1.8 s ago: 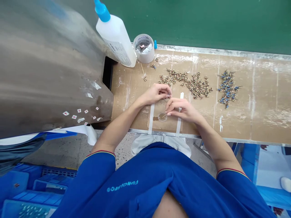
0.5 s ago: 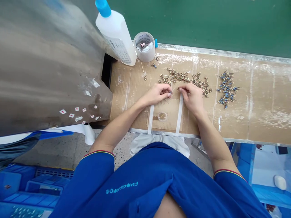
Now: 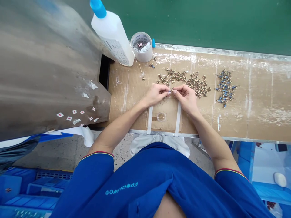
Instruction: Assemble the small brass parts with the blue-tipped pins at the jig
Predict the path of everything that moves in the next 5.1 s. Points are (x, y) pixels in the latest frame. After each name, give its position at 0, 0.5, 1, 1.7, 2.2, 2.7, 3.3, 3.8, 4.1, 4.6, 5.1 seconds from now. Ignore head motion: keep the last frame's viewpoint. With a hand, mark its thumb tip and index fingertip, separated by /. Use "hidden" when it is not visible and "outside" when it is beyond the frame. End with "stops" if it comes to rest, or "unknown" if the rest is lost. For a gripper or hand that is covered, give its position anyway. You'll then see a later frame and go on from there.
small brass part: (172, 90) (172, 91) (172, 93) (171, 94) (173, 91) (172, 93) (170, 97) (171, 92) stops
left hand: (170, 93)/(170, 95) (169, 93)/(169, 96) (169, 94)/(167, 97) (170, 95)/(167, 99) (171, 93)/(168, 97) (170, 95)/(165, 100) (168, 99)/(161, 101) (170, 95)/(165, 99) stops
right hand: (170, 90)/(173, 91) (169, 91)/(172, 92) (169, 93)/(172, 95) (169, 95)/(172, 97) (171, 92)/(173, 93) (169, 94)/(173, 96) (168, 97)/(172, 100) (170, 92)/(172, 95) (171, 92)/(172, 94) (168, 93)/(172, 97) (171, 92)/(169, 92)

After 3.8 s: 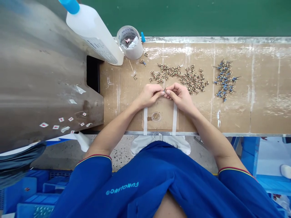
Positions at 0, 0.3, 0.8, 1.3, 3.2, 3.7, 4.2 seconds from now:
right hand: (163, 90)/(166, 93) (163, 90)/(166, 92) (161, 92)/(166, 95) (163, 90)/(163, 90) (194, 71)/(191, 75) (196, 71)/(193, 76) (191, 75)/(187, 78)

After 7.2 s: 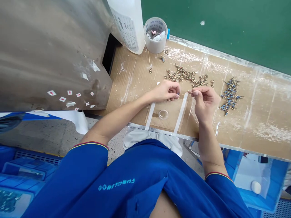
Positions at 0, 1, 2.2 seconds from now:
right hand: (193, 91)/(189, 94) (185, 91)/(184, 95) (164, 115)/(162, 117)

